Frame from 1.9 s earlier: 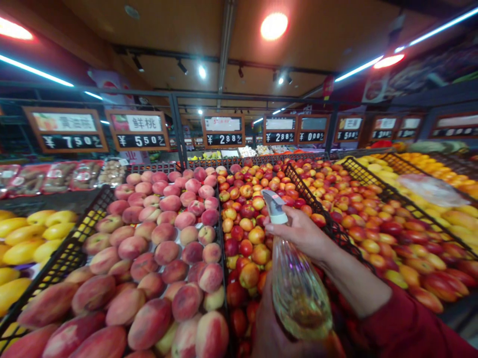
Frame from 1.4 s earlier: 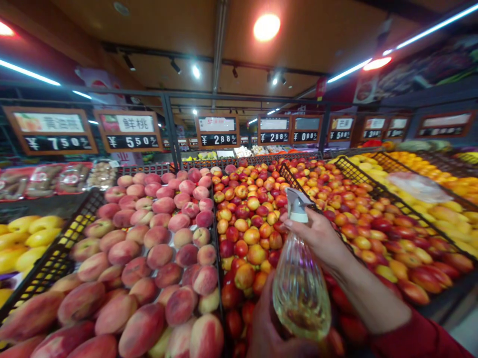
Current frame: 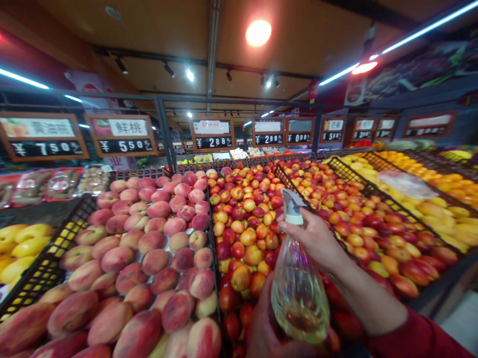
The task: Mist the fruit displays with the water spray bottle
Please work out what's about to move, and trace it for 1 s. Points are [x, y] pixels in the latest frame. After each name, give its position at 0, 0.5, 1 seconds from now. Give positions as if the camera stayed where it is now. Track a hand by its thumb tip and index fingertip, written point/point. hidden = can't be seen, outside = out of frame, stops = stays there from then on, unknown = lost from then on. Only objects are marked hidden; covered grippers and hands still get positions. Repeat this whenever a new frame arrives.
left hand: outside/[291, 271] outside/[285, 271] [314, 345]/[283, 270]
right hand: [280, 222]/[281, 219] [271, 224]/[274, 222] [260, 229]/[264, 225]

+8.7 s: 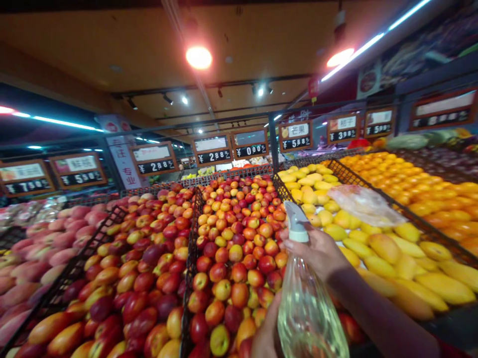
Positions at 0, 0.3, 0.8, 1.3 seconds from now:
clear yellowish spray bottle: [306, 296] [304, 296] [286, 302] [259, 305]
left hand: [299, 338]/[293, 290] [312, 353]/[301, 294] [285, 341]/[284, 298] outside/[247, 302]
right hand: [281, 240]/[284, 235] [281, 238]/[283, 234] [263, 243]/[269, 238] [232, 251]/[238, 242]

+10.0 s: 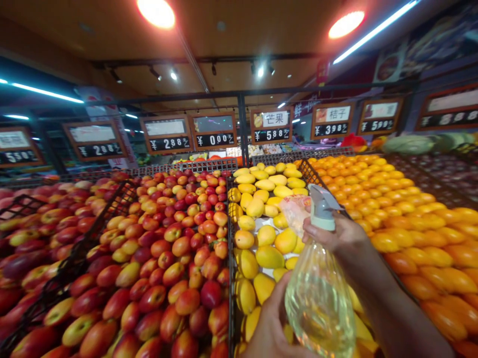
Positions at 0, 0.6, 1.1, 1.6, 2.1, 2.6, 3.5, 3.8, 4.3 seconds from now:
clear yellowish spray bottle: [320, 282] [317, 292] [308, 298] [318, 301] [324, 303] [332, 308] [336, 316] [338, 318] [337, 314]
left hand: outside/[306, 272] outside/[296, 279] outside/[308, 285] outside/[305, 280] outside/[314, 289] outside/[313, 290] outside/[309, 292] outside/[300, 296] outside/[306, 298]
right hand: [303, 224]/[301, 214] [289, 234]/[289, 223] [274, 247]/[272, 227] [289, 239]/[288, 224] [301, 239]/[300, 221] [314, 242]/[314, 236] [320, 250]/[318, 244] [320, 255]/[317, 247] [315, 254]/[315, 244]

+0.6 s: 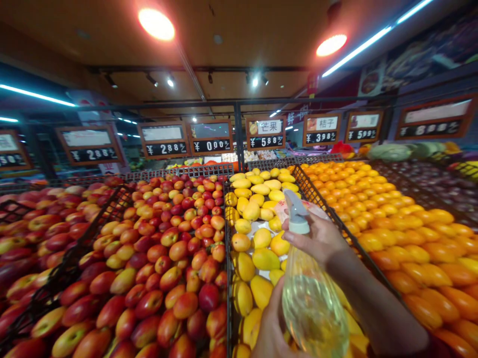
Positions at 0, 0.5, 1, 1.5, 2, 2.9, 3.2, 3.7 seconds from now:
clear yellowish spray bottle: [309, 286] [301, 291] [310, 294] [316, 295] [323, 299] [327, 307] stops
left hand: outside/[291, 277] outside/[302, 281] outside/[299, 277] outside/[307, 284] outside/[306, 286] outside/[303, 289] outside/[295, 294] outside/[300, 295]
right hand: [283, 233]/[284, 224] [270, 245]/[268, 227] [284, 237]/[283, 225] [294, 237]/[294, 222] [306, 240]/[306, 235] [311, 247]/[310, 242] [311, 251]/[309, 245] [307, 251]/[307, 242]

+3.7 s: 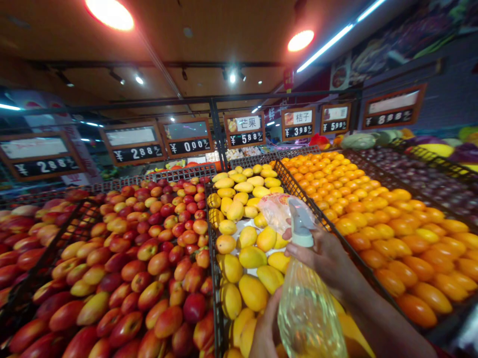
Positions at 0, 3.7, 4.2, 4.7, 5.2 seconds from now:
clear yellowish spray bottle: [308, 296] outside outside outside outside
right hand: [285, 247]/[286, 237] outside/[471, 215] outside outside/[467, 192] outside/[473, 184]

